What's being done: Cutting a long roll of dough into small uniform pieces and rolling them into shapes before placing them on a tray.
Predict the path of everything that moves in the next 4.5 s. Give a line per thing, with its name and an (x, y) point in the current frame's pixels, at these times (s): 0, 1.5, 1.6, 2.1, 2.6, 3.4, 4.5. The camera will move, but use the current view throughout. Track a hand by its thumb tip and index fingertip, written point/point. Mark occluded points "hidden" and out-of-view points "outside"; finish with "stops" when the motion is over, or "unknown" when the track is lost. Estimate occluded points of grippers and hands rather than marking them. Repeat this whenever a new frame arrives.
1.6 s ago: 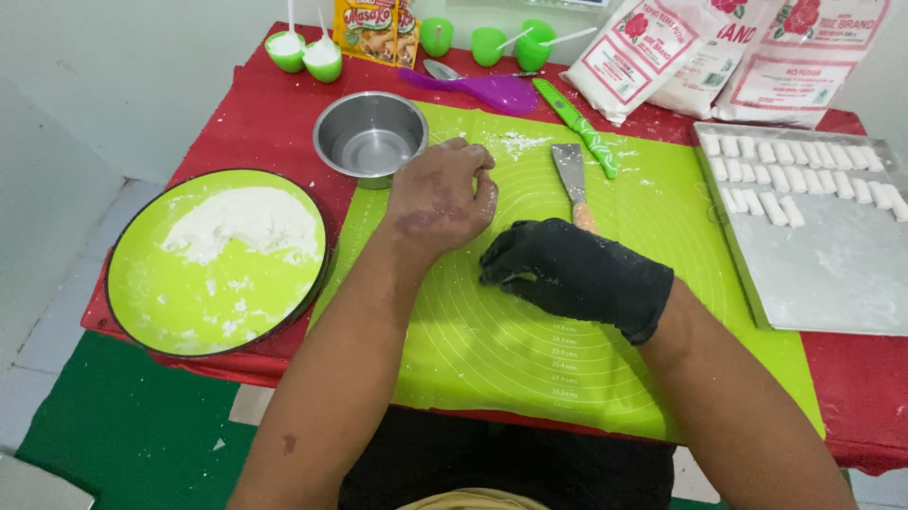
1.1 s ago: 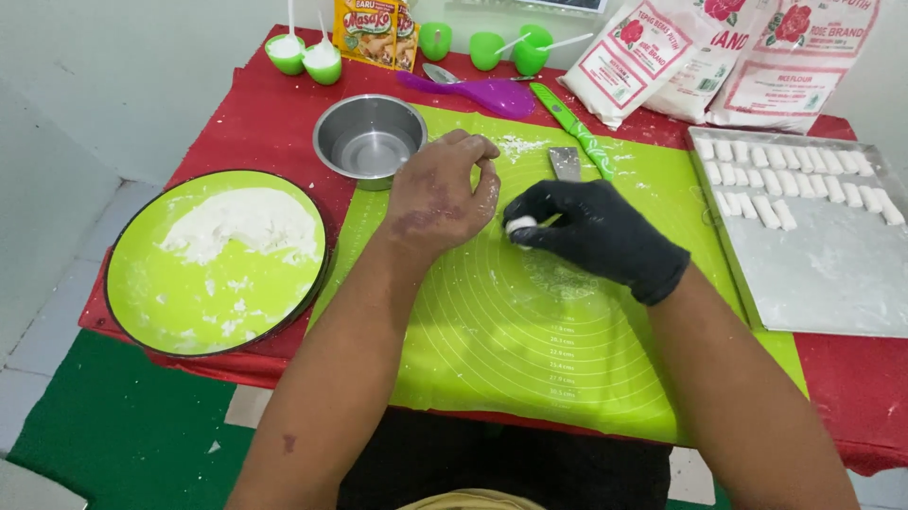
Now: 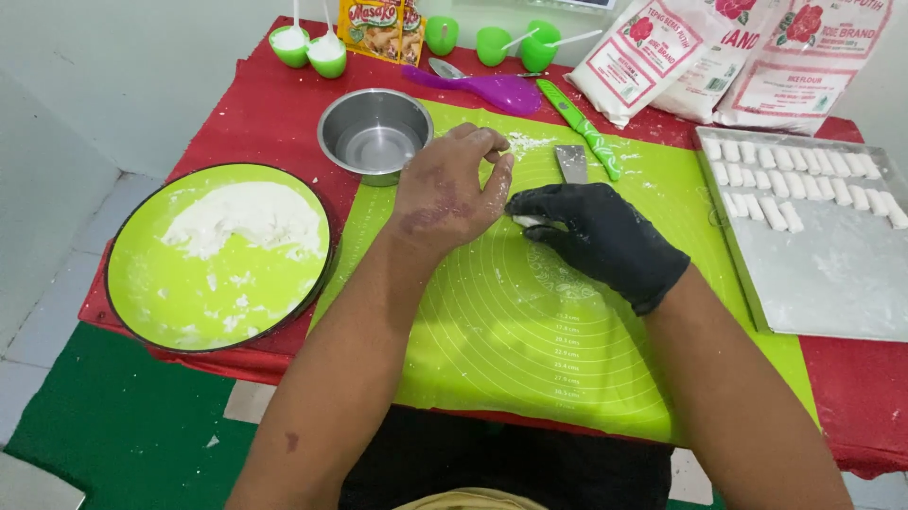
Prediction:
white dough piece: (528, 221) (558, 148) (561, 152) (570, 174) hidden hidden hidden
left hand: (513, 158)/(509, 146) (547, 175)/(549, 128) (559, 190)/(561, 130) (567, 192)/(572, 160) (564, 173)/(568, 116) (529, 146)/(540, 99) (523, 130)/(524, 89)
right hand: (522, 228)/(510, 210) (557, 158)/(560, 130) (562, 166)/(568, 130) (588, 155)/(563, 135) (617, 122)/(621, 186) (608, 118)/(614, 185) (600, 123)/(616, 179)

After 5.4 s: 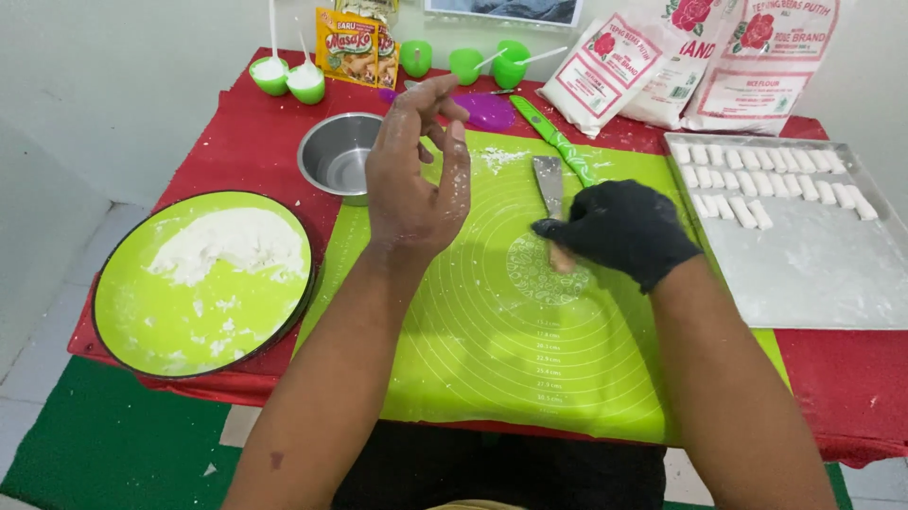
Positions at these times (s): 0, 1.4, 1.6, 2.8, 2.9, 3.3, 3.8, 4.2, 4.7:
white dough piece: hidden (566, 177) (528, 199) (357, 159) (359, 172) (360, 118) (431, 123) (477, 173) (527, 227)
metal scraper with wooden handle: (555, 210) hidden (598, 184) stops
left hand: (455, 127)/(453, 82) (465, 283)/(434, 232) (467, 297)/(436, 256) (462, 308)/(458, 278) (463, 309)/(460, 278) (462, 308)/(456, 279) (461, 311)/(456, 282) (465, 309)/(459, 283) (553, 131)/(560, 115)
right hand: (538, 231)/(584, 259) (548, 190)/(550, 152) (505, 212)/(506, 187) (356, 160)/(347, 156) (360, 175)/(346, 159) (356, 114)/(334, 100) (414, 94)/(425, 109) (544, 136)/(532, 158) (503, 247)/(508, 216)

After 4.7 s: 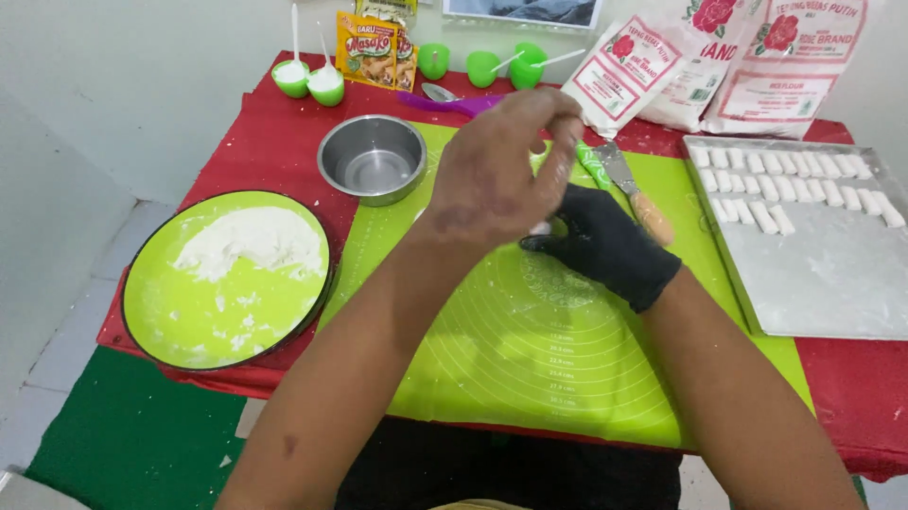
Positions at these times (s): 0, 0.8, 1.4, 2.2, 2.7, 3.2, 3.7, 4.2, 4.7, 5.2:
white dough piece: (541, 228) (562, 223) (581, 219) (541, 222) (543, 228) (539, 232) (535, 236) (527, 232) hidden hidden
left hand: (569, 133)/(576, 117) (507, 145)/(521, 126) (509, 146)/(524, 126) (507, 147)/(523, 126) (509, 145)/(521, 126) (509, 145)/(521, 126) (506, 143)/(520, 125) stops
right hand: (516, 248)/(521, 217) (533, 243)/(500, 234) (557, 176)/(552, 210) (524, 227)/(519, 205) (532, 234)/(521, 216) (515, 215)/(521, 168) (506, 265)/(507, 221) (519, 272)/(508, 220) (552, 273)/(516, 247) (540, 274)/(514, 234)

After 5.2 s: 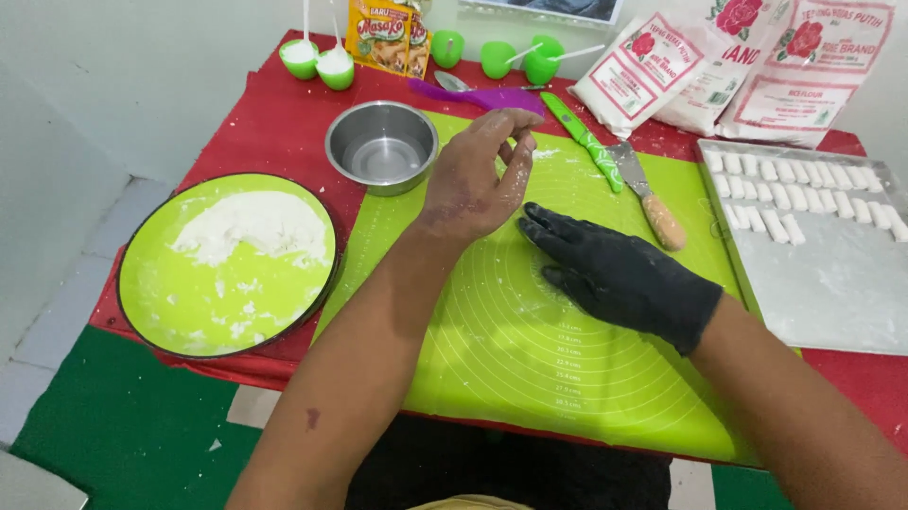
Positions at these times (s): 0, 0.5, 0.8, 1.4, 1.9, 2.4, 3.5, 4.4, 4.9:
white dough piece: hidden hidden (552, 227) (576, 181) hidden hidden (558, 244) hidden hidden
left hand: (524, 138)/(537, 116) (526, 141)/(540, 120) (524, 138)/(537, 119) (555, 158)/(560, 152) (552, 145)/(555, 135) (534, 130)/(540, 119) (532, 135)/(541, 125) (513, 116)/(525, 94) (514, 116)/(527, 97)
right hand: (551, 274)/(526, 232) (555, 275)/(534, 249) (542, 244)/(531, 212) (583, 176)/(571, 157) (640, 141)/(641, 213) (552, 229)/(530, 210) (586, 246)/(566, 226) (477, 212)/(460, 185) (563, 335)/(546, 255)

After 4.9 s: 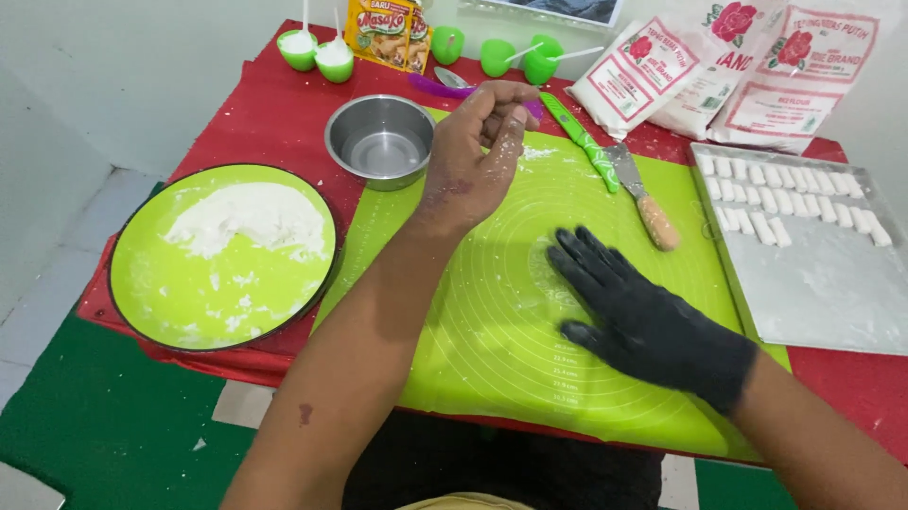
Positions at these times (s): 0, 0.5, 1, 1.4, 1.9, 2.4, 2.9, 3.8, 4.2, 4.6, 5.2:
white dough piece: hidden hidden (529, 209) (544, 260) (524, 230) (508, 205) (564, 281) (509, 208) (539, 263) (556, 285) (516, 213)
left hand: (521, 111)/(534, 93) (522, 111)/(535, 92) (503, 98)/(520, 72) (510, 98)/(527, 75) (508, 99)/(524, 76) (500, 95)/(520, 69) (502, 96)/(521, 73) (497, 91)/(516, 68) (507, 98)/(524, 74) (506, 97)/(526, 73) (492, 92)/(513, 64)
right hand: (563, 329)/(548, 251) (542, 290)/(527, 230) (519, 115)/(514, 74) (559, 324)/(542, 247) (502, 266)/(498, 206) (480, 217)/(466, 171) (592, 353)/(567, 278) (475, 204)/(461, 176) (551, 337)/(535, 253) (542, 325)/(536, 243) (441, 151)/(432, 119)

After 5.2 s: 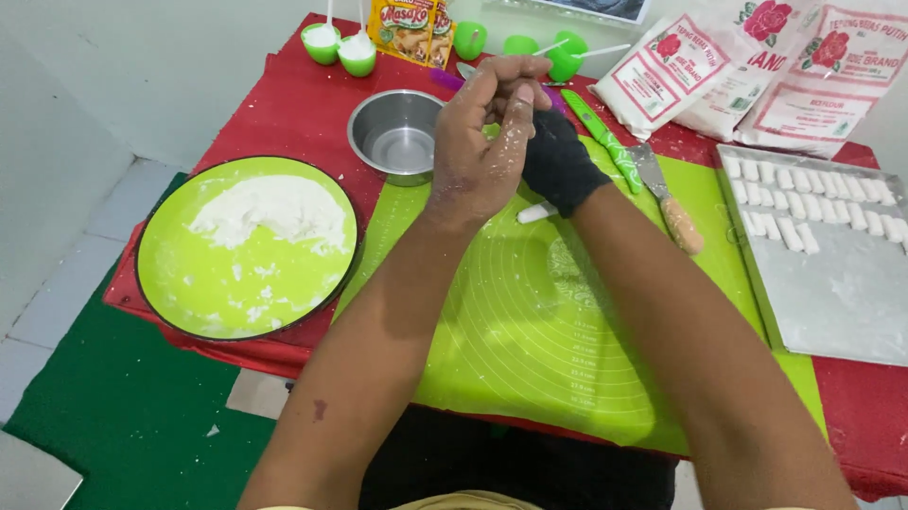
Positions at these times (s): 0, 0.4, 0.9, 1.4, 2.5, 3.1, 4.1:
white dough piece: (538, 213) (549, 256) (579, 290) (530, 218) hidden (543, 220) (595, 285)
right hand: (465, 149)/(456, 116) (545, 314)/(536, 232) (561, 320)/(561, 236) (469, 176)/(461, 146) (514, 266)/(506, 201) (536, 105)/(538, 103) (621, 363)/(607, 289)

